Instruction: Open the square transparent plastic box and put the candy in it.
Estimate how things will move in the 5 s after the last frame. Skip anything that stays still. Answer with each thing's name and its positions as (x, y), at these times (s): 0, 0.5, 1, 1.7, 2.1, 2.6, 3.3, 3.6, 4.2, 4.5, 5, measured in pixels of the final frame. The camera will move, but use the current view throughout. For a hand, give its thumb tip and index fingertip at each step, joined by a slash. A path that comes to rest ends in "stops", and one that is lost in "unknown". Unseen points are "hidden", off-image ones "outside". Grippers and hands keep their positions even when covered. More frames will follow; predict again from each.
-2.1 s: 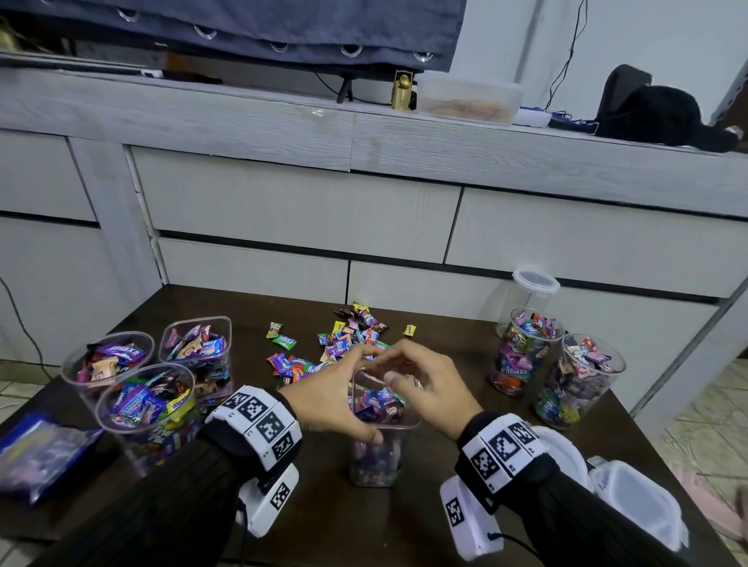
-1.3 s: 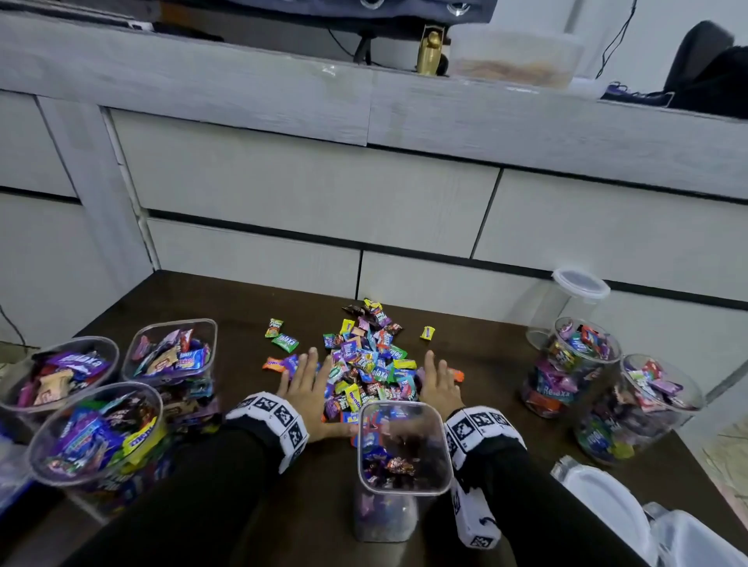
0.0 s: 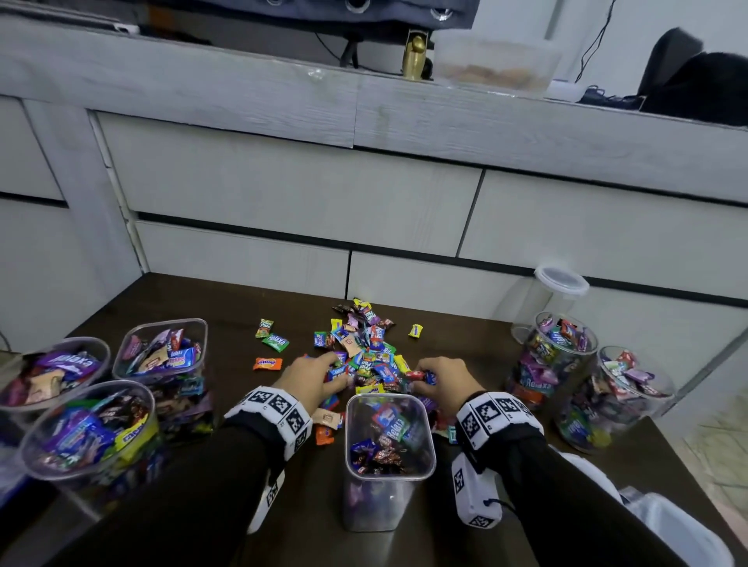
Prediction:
pile of colorful wrapped candies: (367, 353) (356, 374) stops
handful of wrapped candies: (337, 372) (328, 309) (408, 382) (413, 422) (397, 427) hidden hidden hidden hidden hidden hidden
handful of wrapped candies: (421, 376) (437, 357) (445, 356) (451, 358) (447, 358) (452, 340) (378, 382) (375, 398) (382, 421) hidden hidden
left hand: (350, 375)/(337, 357) (350, 305)/(339, 305) (435, 388)/(425, 364) (423, 429)/(423, 408) (392, 431)/(408, 408) (432, 460)/(409, 364) (398, 480)/(387, 359) (396, 480)/(386, 367) (396, 481)/(387, 373) (395, 488)/(388, 368) (329, 438)/(293, 362)
right hand: (410, 384)/(419, 385) (422, 362)/(431, 368) (432, 358)/(439, 366) (436, 359)/(446, 364) (432, 359)/(441, 364) (436, 336)/(447, 346) (377, 387)/(376, 390) (378, 412)/(372, 408) (407, 412)/(379, 407) (377, 420)/(364, 421) (409, 449)/(464, 381)

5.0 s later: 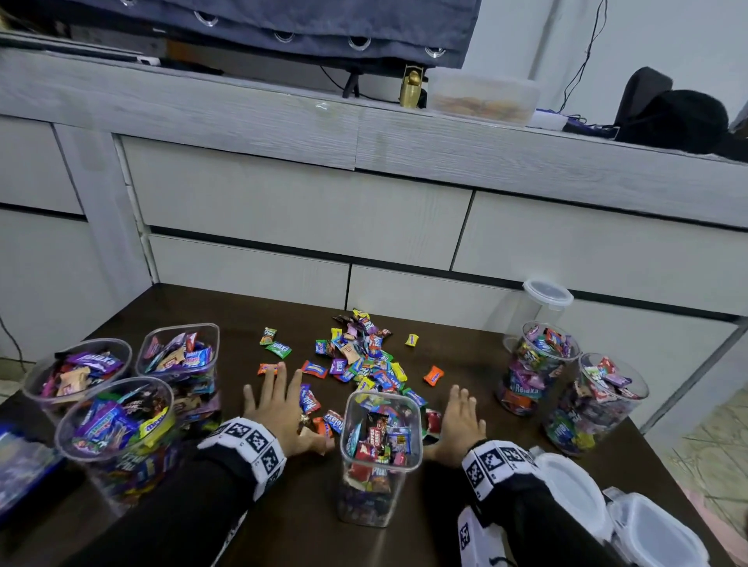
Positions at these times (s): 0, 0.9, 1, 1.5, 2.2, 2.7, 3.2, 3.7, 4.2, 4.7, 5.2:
square transparent plastic box: (376, 458) (376, 458) (376, 458) (376, 458) (376, 458) (376, 458) (376, 458) (377, 477) (379, 462) (374, 465) (374, 465)
pile of colorful wrapped candies: (360, 357) (351, 334) (351, 333) (358, 333) (355, 374) stops
handful of wrapped candies: hidden hidden hidden (352, 381) (365, 319) (396, 394) (393, 429) hidden hidden hidden hidden
handful of wrapped candies: hidden hidden hidden (385, 370) (423, 358) (433, 360) (442, 358) (439, 352) (412, 352) (376, 397) (388, 413)
left hand: (329, 439)/(295, 367) (347, 407)/(344, 349) (351, 406)/(350, 350) (347, 390)/(349, 370) (375, 324)/(366, 329) (394, 404)/(381, 384) (394, 445)/(387, 402) (428, 425)/(417, 410) (397, 488)/(384, 366) (395, 478)/(380, 357) (392, 479)/(387, 365)
right hand: (405, 450)/(457, 386) (350, 397)/(355, 349) (347, 396)/(351, 358) (382, 377)/(379, 366) (419, 361)/(417, 357) (433, 363)/(430, 355) (432, 365)/(430, 357) (428, 356)/(426, 349) (395, 356)/(393, 345) (381, 408)/(364, 385) (397, 430)/(361, 403)

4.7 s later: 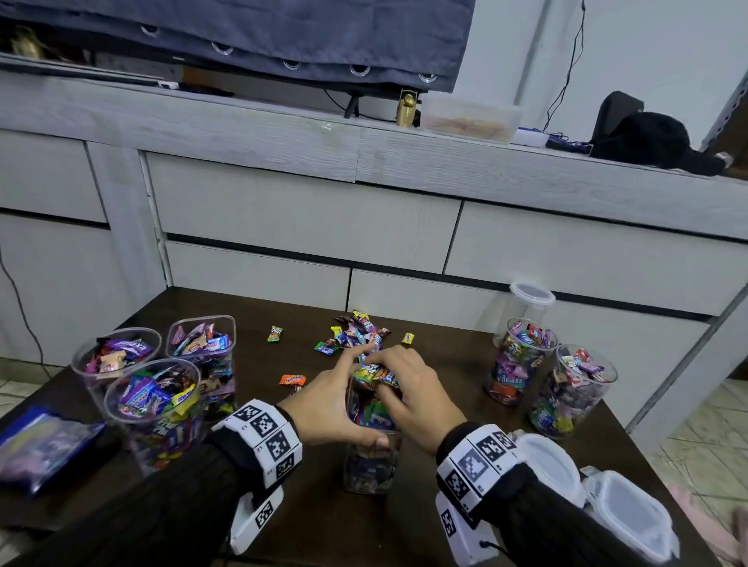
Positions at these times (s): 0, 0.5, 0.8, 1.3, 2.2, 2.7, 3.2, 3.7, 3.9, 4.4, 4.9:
square transparent plastic box: (373, 440) (372, 439) (373, 439) (376, 433) (375, 431) (376, 430) (375, 431) (374, 431) (372, 435) (374, 434) (401, 445)
handful of wrapped candies: (374, 375) (385, 388) hidden hidden hidden hidden hidden hidden hidden hidden hidden
handful of wrapped candies: hidden hidden hidden hidden hidden (431, 383) (386, 390) (379, 394) hidden hidden hidden
left hand: (391, 442)/(378, 343) (388, 442)/(384, 349) (389, 442)/(379, 351) (391, 443)/(384, 356) (388, 446)/(381, 378) (386, 444)/(381, 379) (388, 442)/(380, 377) (388, 440)/(380, 379) (388, 440)/(380, 377) (386, 446)/(381, 380) (349, 466)/(354, 412)
right hand: (379, 384)/(364, 365) (393, 401)/(361, 379) (361, 400)/(351, 372) (388, 363)/(379, 362) (388, 412)/(390, 403) (436, 387)/(421, 380) (393, 389)/(369, 377) (378, 407)/(364, 379) (368, 413)/(359, 403) (379, 402)/(373, 395) (393, 459)/(388, 376)

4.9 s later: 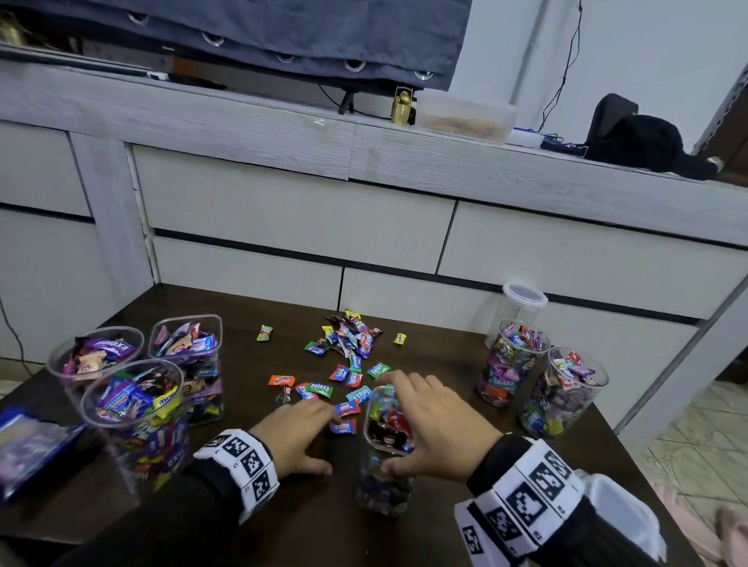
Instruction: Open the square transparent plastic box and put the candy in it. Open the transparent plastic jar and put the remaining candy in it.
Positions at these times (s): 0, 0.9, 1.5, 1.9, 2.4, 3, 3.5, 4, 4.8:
square transparent plastic box: (389, 451) (480, 400) (492, 378) stops
round transparent plastic jar: (513, 312) (513, 312) (508, 315) (497, 321) (440, 337) (398, 422) (368, 431) stops
round clip-on jar lid: (525, 295) (525, 295) (515, 289) (506, 292) (454, 309) (401, 390) (374, 395) (376, 392) (378, 389)
left hand: (337, 470)/(344, 414) (339, 421)/(320, 401) (340, 394)/(324, 360) (341, 394)/(324, 361) (336, 398)/(324, 367) (394, 457)/(393, 369) (373, 451)/(381, 379) (371, 449)/(379, 379) (380, 438)/(381, 366)
right hand: (381, 464)/(378, 379) (457, 366)/(487, 336) (505, 294)/(527, 279) (498, 308)/(515, 293) (441, 330)/(442, 294) (405, 429)/(400, 371) (360, 366)/(380, 367) (384, 350)/(390, 373) (378, 371)/(404, 387)

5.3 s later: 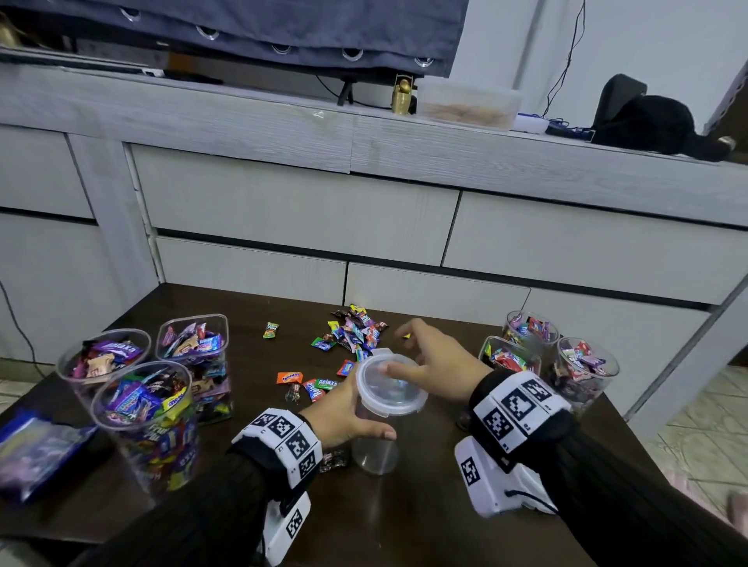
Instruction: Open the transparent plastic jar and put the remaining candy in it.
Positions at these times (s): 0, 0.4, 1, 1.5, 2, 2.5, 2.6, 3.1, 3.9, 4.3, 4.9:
round transparent plastic jar: (381, 421) (378, 424) (385, 422) (380, 440) (382, 446) stops
round clip-on jar lid: (390, 383) (383, 375) (577, 419) (531, 448) (554, 447) stops
pile of colorful wrapped candies: (353, 332) (353, 332) (353, 332) (353, 332) (353, 332) (355, 345) (354, 344) (350, 345) (347, 359) (349, 362) (362, 353)
left hand: (392, 435)/(388, 360) (393, 437)/(390, 364) (394, 444)/(388, 378) (386, 482)/(384, 389) (346, 449)/(319, 382) (334, 397)/(300, 351) (347, 396)/(322, 348) (330, 332)/(293, 313) (345, 412)/(345, 345) (349, 395)/(348, 363) (339, 359)/(329, 361)
right hand: (380, 367)/(395, 336) (362, 385)/(374, 344) (543, 428)/(573, 390) (503, 453)/(538, 419) (395, 437)/(420, 375) (363, 403)/(375, 368) (359, 380)/(372, 365) (348, 329)/(375, 309) (343, 394)/(343, 353) (358, 390)/(349, 372) (385, 376)/(387, 366)

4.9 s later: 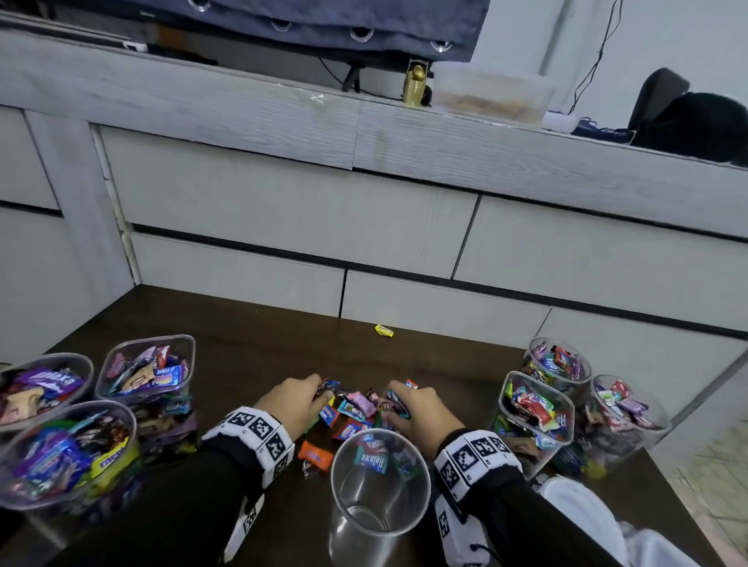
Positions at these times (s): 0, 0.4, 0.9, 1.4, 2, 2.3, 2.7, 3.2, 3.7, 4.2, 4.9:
pile of colorful wrapped candies: (356, 413) (454, 540) (454, 540) (454, 540) (454, 540) (454, 540) (454, 540) (406, 478) (383, 449) (369, 431) (356, 404)
handful of wrapped candies: (327, 389) (349, 331) (404, 459) hidden hidden hidden hidden hidden hidden hidden hidden
handful of wrapped candies: (395, 403) (414, 389) (424, 399) (423, 395) (424, 382) (436, 357) (383, 393) (369, 441) (368, 459) hidden hidden
left hand: (331, 387)/(320, 387) (355, 327)/(350, 338) (405, 445)/(404, 416) (388, 439)/(393, 416) (427, 453)/(406, 444) (409, 513)/(388, 408) (397, 523)/(385, 404) (394, 502)/(387, 404) (384, 520)/(383, 408) (345, 449)/(332, 399) (350, 441)/(345, 373)
right hand: (384, 411)/(387, 398) (399, 392)/(403, 377) (413, 401)/(413, 384) (411, 398)/(414, 378) (413, 383)/(416, 367) (423, 351)/(429, 337) (371, 388)/(372, 377) (361, 435)/(359, 432) (346, 478)/(352, 453) (392, 461)/(417, 415) (366, 390)/(381, 379)

